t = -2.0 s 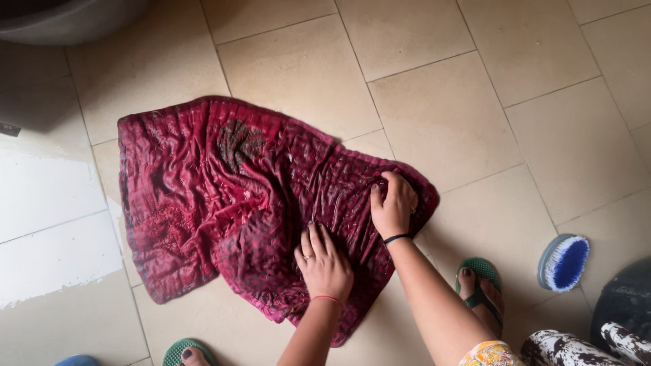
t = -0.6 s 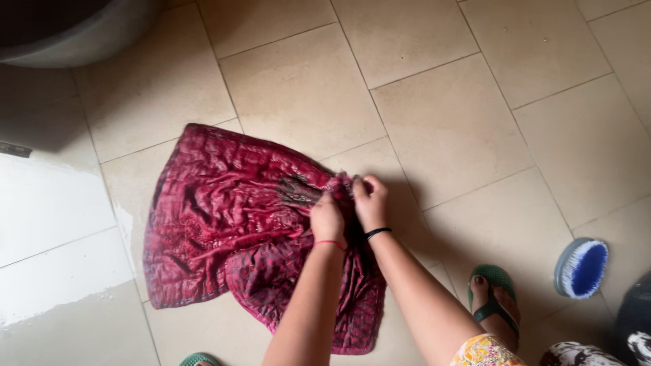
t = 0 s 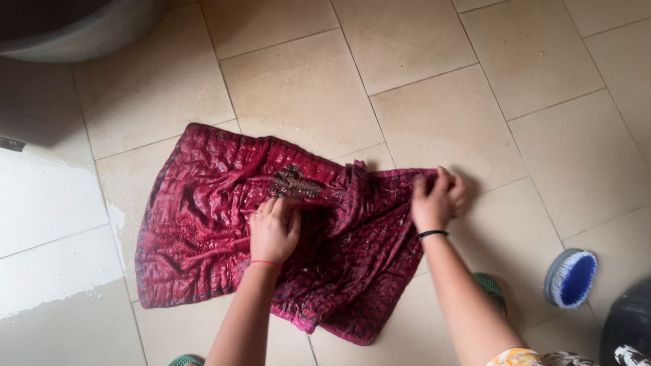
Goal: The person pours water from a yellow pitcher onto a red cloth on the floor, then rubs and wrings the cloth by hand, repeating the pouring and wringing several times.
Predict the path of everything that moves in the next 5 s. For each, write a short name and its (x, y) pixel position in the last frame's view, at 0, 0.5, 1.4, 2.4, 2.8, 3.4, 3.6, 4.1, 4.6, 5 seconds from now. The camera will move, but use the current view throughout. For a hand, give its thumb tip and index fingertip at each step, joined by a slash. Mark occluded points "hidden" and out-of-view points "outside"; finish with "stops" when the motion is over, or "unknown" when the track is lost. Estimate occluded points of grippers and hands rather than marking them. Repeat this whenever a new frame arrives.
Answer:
red patterned cloth: (290, 226) (302, 217) (342, 190) (365, 180) (381, 195) (377, 209) (375, 211) (369, 204) (361, 203) (370, 203)
left hand: (294, 209)/(291, 204) (311, 231)/(283, 210) (316, 246)/(298, 211) (324, 221)/(327, 221) (333, 226)/(339, 230) (355, 266)/(338, 265) (317, 272)/(305, 280) (289, 252)/(260, 234) (264, 234)/(241, 212) (283, 218)/(246, 207)
right hand: (419, 181)/(440, 173) (383, 205)/(391, 175) (389, 187)/(394, 159) (346, 234)/(348, 226) (345, 236)/(360, 248) (378, 249)/(381, 235) (347, 278)/(345, 269) (344, 234)/(350, 203) (281, 223)/(279, 194) (307, 195)/(312, 164)

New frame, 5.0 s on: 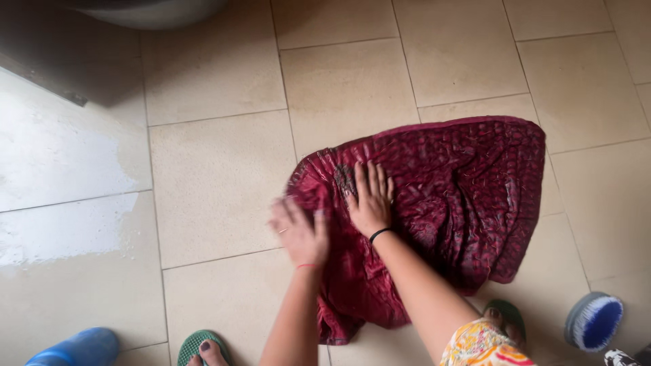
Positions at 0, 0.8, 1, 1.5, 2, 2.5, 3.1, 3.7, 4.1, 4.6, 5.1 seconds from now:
red patterned cloth: (412, 208) (428, 230) (405, 244) (379, 230) (393, 221) (412, 233) (372, 230) (365, 228) (381, 216) (354, 243) (381, 248)
left hand: (324, 209)/(291, 192) (347, 201)/(356, 211) (297, 185)/(290, 195) (307, 238)/(280, 218) (322, 228)/(302, 212) (317, 201)/(322, 210) (335, 223)/(315, 195) (367, 213)/(336, 195) (369, 185)/(373, 180) (343, 251)/(311, 237) (361, 193)/(334, 179)
right hand: (350, 191)/(359, 162) (364, 194)/(370, 198) (392, 174)/(396, 181) (327, 250)/(331, 218) (327, 221)/(328, 216) (325, 226)/(337, 237) (342, 229)/(350, 200) (382, 212)/(393, 194) (421, 194)/(406, 183) (394, 252)/(405, 237) (403, 190)/(402, 180)

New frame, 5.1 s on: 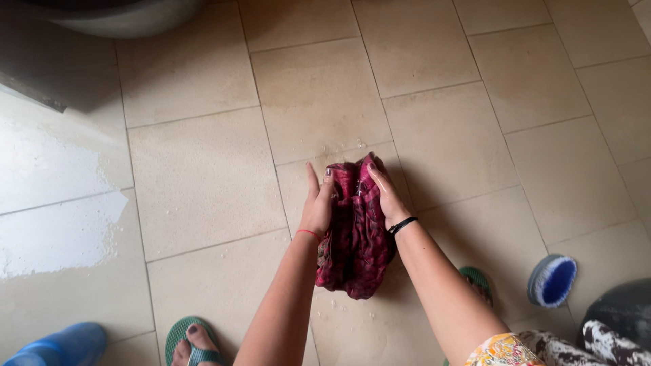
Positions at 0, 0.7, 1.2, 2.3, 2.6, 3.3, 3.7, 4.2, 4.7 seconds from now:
red patterned cloth: (354, 226) (343, 274) (344, 277) (355, 272) (353, 276) (356, 288) (353, 292) (352, 280) (353, 287)
left hand: (329, 174)/(306, 165) (345, 286)/(332, 258) (335, 249)/(330, 242) (316, 224)/(326, 220) (356, 269)/(342, 239) (344, 262)/(340, 265) (341, 246)/(335, 252) (315, 220)/(291, 220) (337, 228)/(345, 235)
right hand: (369, 169)/(371, 162) (341, 286)/(341, 259) (338, 248)/(349, 237) (382, 204)/(373, 203) (354, 263)/(361, 235) (351, 262)/(356, 263) (354, 248)/(358, 252) (412, 246)/(427, 243) (385, 229)/(393, 221)

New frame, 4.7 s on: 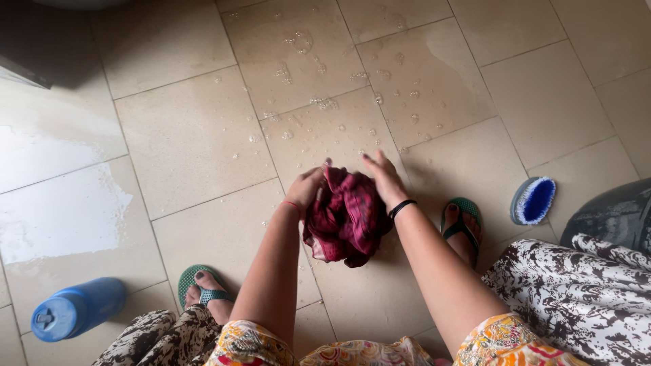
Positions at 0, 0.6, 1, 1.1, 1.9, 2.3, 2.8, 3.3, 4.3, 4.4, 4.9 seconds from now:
red patterned cloth: (344, 216) (343, 232) (347, 251) (348, 252) (350, 222) (350, 209) (349, 256) (351, 277) (348, 248) (350, 240) (351, 169)
left hand: (323, 160)/(333, 170) (348, 239)/(340, 214) (345, 226)/(337, 216) (342, 222)/(337, 216) (305, 191)/(295, 198) (308, 177)/(315, 185) (353, 242)/(342, 218) (345, 215)/(335, 220) (327, 245)/(316, 222) (324, 241)/(322, 220) (316, 209)/(320, 195)
right hand: (369, 159)/(379, 154) (350, 233)/(347, 207) (352, 225)/(350, 212) (351, 220)/(350, 211) (405, 179)/(413, 176) (382, 163)/(381, 159) (350, 246)/(357, 219) (354, 232)/(357, 222) (375, 242)/(374, 235) (380, 237)/(383, 223) (399, 193)/(409, 180)

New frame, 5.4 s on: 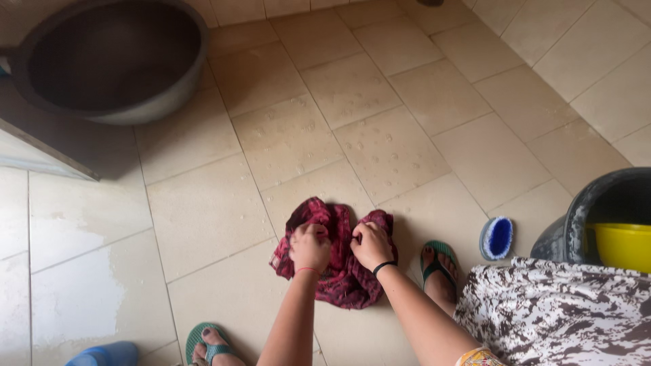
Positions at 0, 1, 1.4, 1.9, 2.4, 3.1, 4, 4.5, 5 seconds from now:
red patterned cloth: (338, 256) (341, 211) stops
yellow plastic pitcher: (623, 247) (623, 247) (601, 241) (590, 223) (547, 251) (593, 234) (492, 139) (344, 236) (322, 165)
left hand: (325, 243)/(323, 232) (579, 184)/(598, 146) (601, 233)/(644, 211) (568, 216)/(616, 199) (551, 213)/(589, 194) (562, 197)/(577, 163) (395, 153)/(380, 130) (315, 208)/(316, 209) (283, 186)/(282, 179)
right hand: (353, 240)/(356, 235) (558, 197)/(566, 179) (601, 249)/(632, 235) (593, 234)/(641, 209) (556, 264)/(565, 248) (598, 249)/(608, 251) (518, 169)/(520, 160) (369, 238)/(369, 228) (336, 181)/(340, 171)

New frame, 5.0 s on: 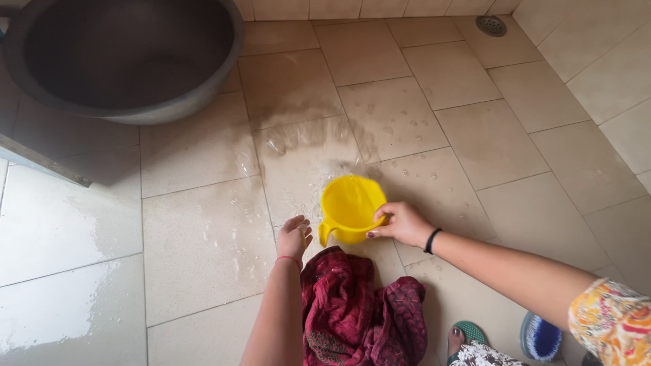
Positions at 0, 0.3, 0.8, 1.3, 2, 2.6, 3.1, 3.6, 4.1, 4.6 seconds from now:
yellow plastic pitcher: (352, 208) (405, 238) (422, 238) (459, 211) outside outside outside outside (542, 307) (532, 193)
left hand: (304, 225)/(303, 216) (344, 229)/(343, 219) (386, 218)/(399, 225) (394, 217)/(391, 216) (622, 249)/(596, 221) outside outside (612, 287)/(592, 248) (495, 262)/(484, 262) (449, 232)/(432, 226)
right hand: (370, 236)/(375, 225) (437, 265)/(438, 253) (437, 219)/(436, 228) (460, 241)/(471, 230) (646, 315)/outside outside outside outside (543, 312)/(547, 311) (509, 222)/(525, 218)

